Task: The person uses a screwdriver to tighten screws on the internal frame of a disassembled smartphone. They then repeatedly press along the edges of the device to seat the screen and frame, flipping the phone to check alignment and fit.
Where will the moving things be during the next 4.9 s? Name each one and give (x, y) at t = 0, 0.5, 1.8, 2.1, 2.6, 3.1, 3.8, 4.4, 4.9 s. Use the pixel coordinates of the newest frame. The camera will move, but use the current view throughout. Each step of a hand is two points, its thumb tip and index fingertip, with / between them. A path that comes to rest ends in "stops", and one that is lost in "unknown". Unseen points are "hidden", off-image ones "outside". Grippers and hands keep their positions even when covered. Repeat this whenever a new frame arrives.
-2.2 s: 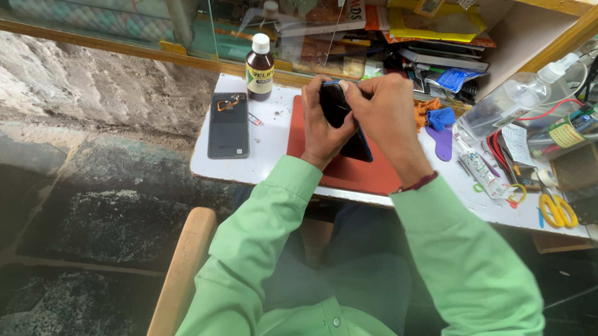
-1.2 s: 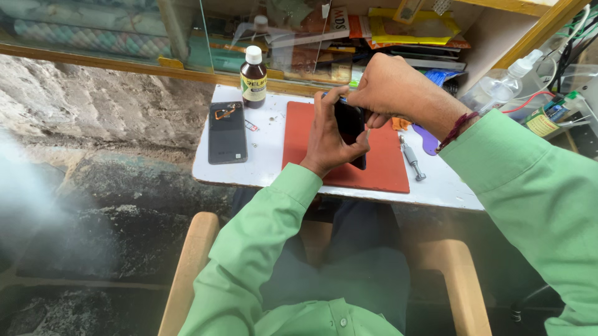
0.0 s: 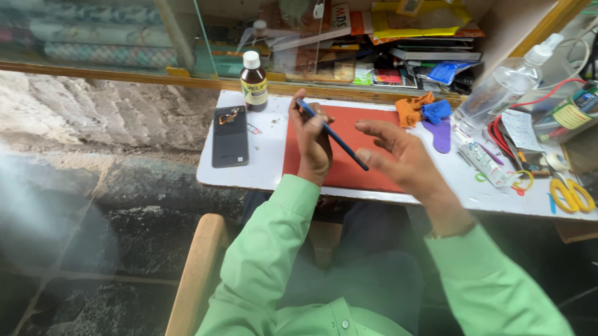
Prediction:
blue smartphone without back cover: (332, 134) (337, 134) (339, 136) (340, 137) (337, 136) (349, 124) (382, 118) (364, 101) (360, 103)
left hand: (321, 118)/(304, 87) (283, 105)/(328, 86) (284, 107)/(329, 90) (287, 107)/(326, 94) (288, 108)/(309, 96) (295, 106)/(316, 118) (352, 127)/(355, 125) (345, 117)/(347, 112) (339, 116)/(340, 101)
right hand: (363, 153)/(360, 126) (338, 172)/(372, 121) (340, 172)/(379, 121) (341, 172)/(380, 122) (351, 162)/(376, 127) (380, 145)/(392, 129) (389, 113)/(416, 90) (336, 127)/(387, 80) (330, 124)/(378, 86)

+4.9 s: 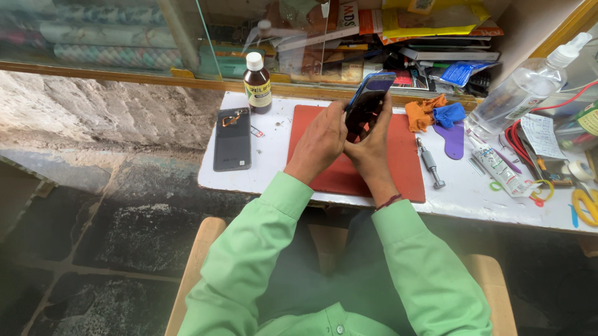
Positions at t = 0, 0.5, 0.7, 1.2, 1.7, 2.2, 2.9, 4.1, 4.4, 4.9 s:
blue smartphone without back cover: (366, 106) (357, 110) (357, 110) (356, 111) (348, 113) (350, 117) (346, 118) stops
left hand: (344, 119)/(345, 104) (340, 108)/(343, 93) (338, 106)/(342, 90) (336, 110)/(343, 96) (325, 111)/(331, 95) (326, 104)/(333, 98) (325, 102)/(330, 94) (327, 102)/(329, 99) stops
right hand: (335, 127)/(386, 89) (321, 141)/(378, 92) (319, 141)/(377, 93) (321, 140)/(377, 93) (324, 140)/(376, 96) (335, 135)/(364, 102) (336, 136)/(360, 101) (345, 125)/(359, 98) stops

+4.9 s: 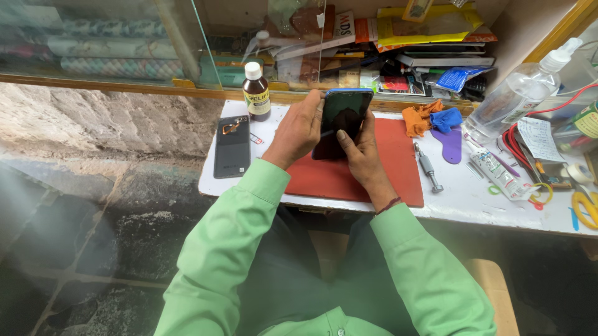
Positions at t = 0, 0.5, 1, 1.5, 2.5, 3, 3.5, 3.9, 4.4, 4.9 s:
blue smartphone without back cover: (340, 122) (337, 125) (334, 121) (343, 121) (364, 115) (361, 117) (343, 123) (342, 115) (337, 128) (335, 123)
left hand: (323, 104)/(324, 103) (318, 96)/(316, 103) (306, 101)/(314, 105) (311, 120)/(317, 123) (312, 124)/(315, 131) (335, 143)/(323, 130) (349, 143)/(358, 127) (338, 105)/(328, 102) (317, 102)/(312, 106) (326, 106)/(312, 88)
right hand: (339, 133)/(357, 103) (337, 137)/(354, 106) (335, 135)/(344, 113) (347, 133)/(352, 110) (373, 117)/(357, 114) (371, 119)/(351, 123) (370, 124)/(349, 126) (349, 131)/(356, 108) (332, 165)/(353, 124) (354, 146)/(350, 133)

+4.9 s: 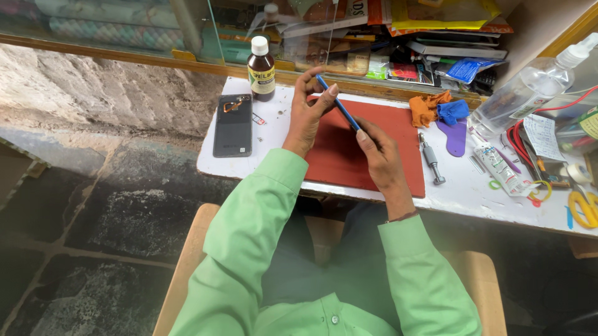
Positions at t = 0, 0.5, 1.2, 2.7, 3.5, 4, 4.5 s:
blue smartphone without back cover: (341, 108) (339, 111) (337, 111) (330, 109) (328, 110) stops
left hand: (334, 89)/(319, 69) (330, 87)/(318, 73) (332, 86)/(321, 78) (325, 102)/(312, 81) (322, 103)/(309, 79) (338, 106)/(312, 84) (345, 109)/(313, 82)
right hand: (360, 133)/(356, 119) (368, 135)/(364, 125) (372, 133)/(367, 126) (339, 101)/(339, 99) (343, 101)/(340, 95) (319, 90)/(321, 87) (315, 85)/(320, 86)

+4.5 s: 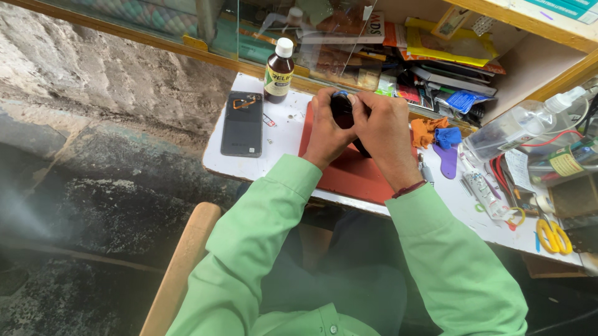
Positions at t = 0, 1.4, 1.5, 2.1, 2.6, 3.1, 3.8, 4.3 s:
blue smartphone without back cover: (350, 119) (364, 134) (365, 134) (364, 130) (361, 128) (382, 128) (389, 121) (386, 117)
left hand: (366, 124)/(338, 93) (377, 143)/(358, 89) (377, 144)/(358, 90) (383, 138)/(357, 96) (362, 117)/(331, 104) (370, 132)/(347, 128) (367, 138)/(366, 134) (353, 135)/(354, 129)
right hand: (350, 97)/(354, 98) (370, 120)/(368, 107) (371, 120)/(368, 109) (376, 113)/(376, 109) (404, 147)/(406, 132) (399, 132)/(418, 116) (385, 127)/(422, 91) (361, 124)/(417, 88)

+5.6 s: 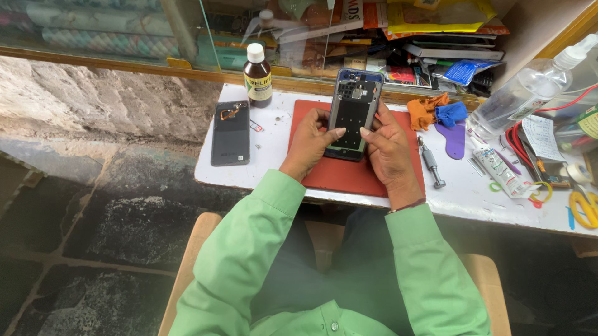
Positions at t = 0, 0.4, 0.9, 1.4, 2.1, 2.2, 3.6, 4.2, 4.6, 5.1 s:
blue smartphone without back cover: (353, 114) (350, 115) (350, 116) (353, 116) (354, 116) (354, 117) (353, 118) (352, 120) (343, 108) (339, 106)
left hand: (342, 131)/(334, 117) (336, 124)/(333, 118) (332, 123)/(332, 120) (337, 125)/(334, 121) (334, 124)/(333, 121) (335, 124)/(334, 121) (335, 125)/(334, 123) (337, 125)/(334, 122) (333, 121)/(326, 116) (330, 119)/(322, 116)
right hand: (363, 132)/(370, 96) (363, 132)/(366, 98) (364, 132)/(365, 100) (367, 129)/(369, 100) (369, 128)/(373, 99) (369, 128)/(372, 99) (371, 126)/(368, 103) (371, 126)/(365, 106) (358, 136)/(355, 110) (346, 149)/(352, 112)

